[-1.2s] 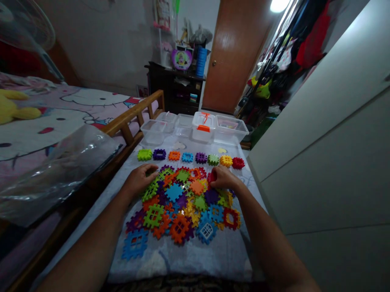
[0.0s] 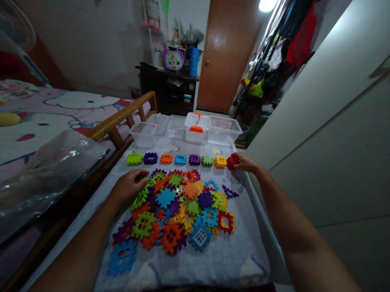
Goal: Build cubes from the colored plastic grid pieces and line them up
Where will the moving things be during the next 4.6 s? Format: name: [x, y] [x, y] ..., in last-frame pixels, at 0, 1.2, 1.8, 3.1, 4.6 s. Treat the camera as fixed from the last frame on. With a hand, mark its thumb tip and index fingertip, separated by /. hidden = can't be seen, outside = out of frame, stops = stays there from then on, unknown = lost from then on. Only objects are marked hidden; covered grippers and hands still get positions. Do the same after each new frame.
right hand: [234, 168]/[231, 159] [199, 191]/[197, 188] [197, 192]/[194, 183] [202, 184]/[200, 180] [200, 197]/[188, 186]

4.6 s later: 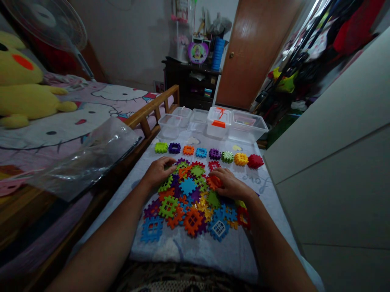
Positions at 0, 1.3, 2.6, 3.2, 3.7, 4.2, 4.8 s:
orange grid piece: [214, 182] [198, 151] [188, 149] stops
right hand: [219, 190]/[208, 178] [196, 157]/[198, 148] [188, 156]/[188, 142] [191, 155]/[188, 144] [189, 155]/[188, 144] [219, 161]/[215, 156] [218, 172]/[217, 169]

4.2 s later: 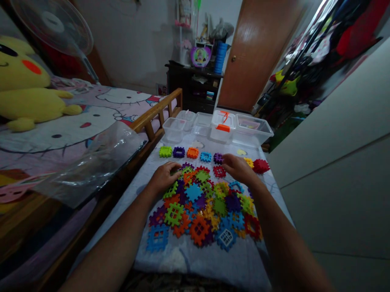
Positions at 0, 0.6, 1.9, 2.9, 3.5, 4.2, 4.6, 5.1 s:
green grid piece: [202, 176] [202, 176] [202, 176] [218, 183] stops
right hand: [225, 166]/[220, 161] [223, 178]/[222, 174] [208, 183]/[204, 175] [226, 180]/[223, 178] [213, 190]/[208, 186] [226, 180]/[223, 178] [216, 189]/[218, 176] [216, 189]/[218, 176]

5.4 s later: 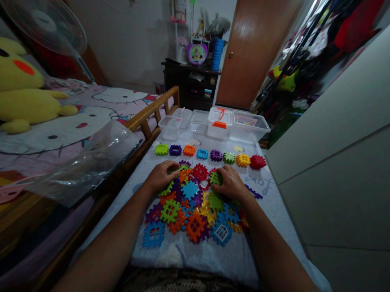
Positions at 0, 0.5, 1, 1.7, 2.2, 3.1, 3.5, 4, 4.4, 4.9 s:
green grid piece: [215, 178] [228, 161] [229, 156] stops
red window grid piece: [215, 173] [215, 173] [215, 173] [215, 173] [215, 173] [224, 174] [228, 173] stops
right hand: [213, 185]/[216, 175] [226, 168]/[227, 157] [230, 161]/[229, 152] [229, 163]/[228, 146] [229, 160]/[229, 142] [221, 178]/[226, 170] [205, 189]/[200, 185] [208, 182]/[203, 174] [204, 178]/[202, 175] [203, 175]/[201, 165]

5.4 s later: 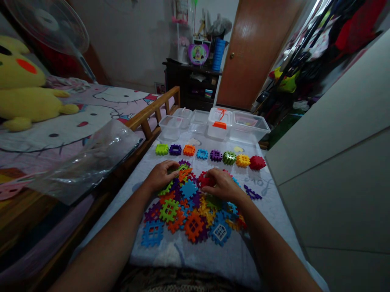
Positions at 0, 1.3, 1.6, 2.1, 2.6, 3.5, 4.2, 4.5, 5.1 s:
red window grid piece: [227, 173] [224, 174] [223, 174] [220, 172] [219, 172] [219, 172] [220, 171] [258, 157] [258, 159]
right hand: [204, 188]/[207, 180] [221, 177]/[226, 171] [221, 177]/[225, 170] [219, 177]/[221, 163] [218, 177]/[220, 163] [219, 177]/[220, 164] [220, 177]/[221, 165] [257, 162]/[255, 149] [262, 165]/[257, 149]

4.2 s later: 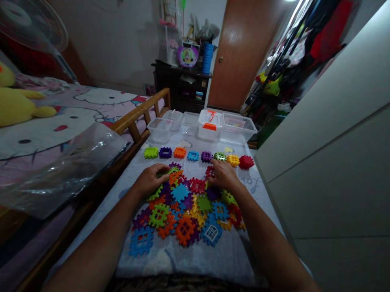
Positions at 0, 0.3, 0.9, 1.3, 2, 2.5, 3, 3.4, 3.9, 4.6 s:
red window grid piece: [210, 172] [246, 156] [247, 159] stops
red grid piece: [198, 186] [198, 186] [198, 186] [198, 186] [198, 186] [198, 186] [197, 184] [211, 176] stops
red piece with white window: hidden hidden hidden hidden hidden hidden hidden [195, 185] [195, 185] [212, 178]
right hand: [211, 178]/[211, 166] [245, 161]/[244, 149] [250, 164]/[246, 149] [250, 165]/[245, 150] [232, 183]/[228, 174] [209, 190]/[207, 180] [202, 192]/[198, 178] [212, 180]/[211, 172] [199, 189]/[196, 177] [213, 177]/[212, 178]

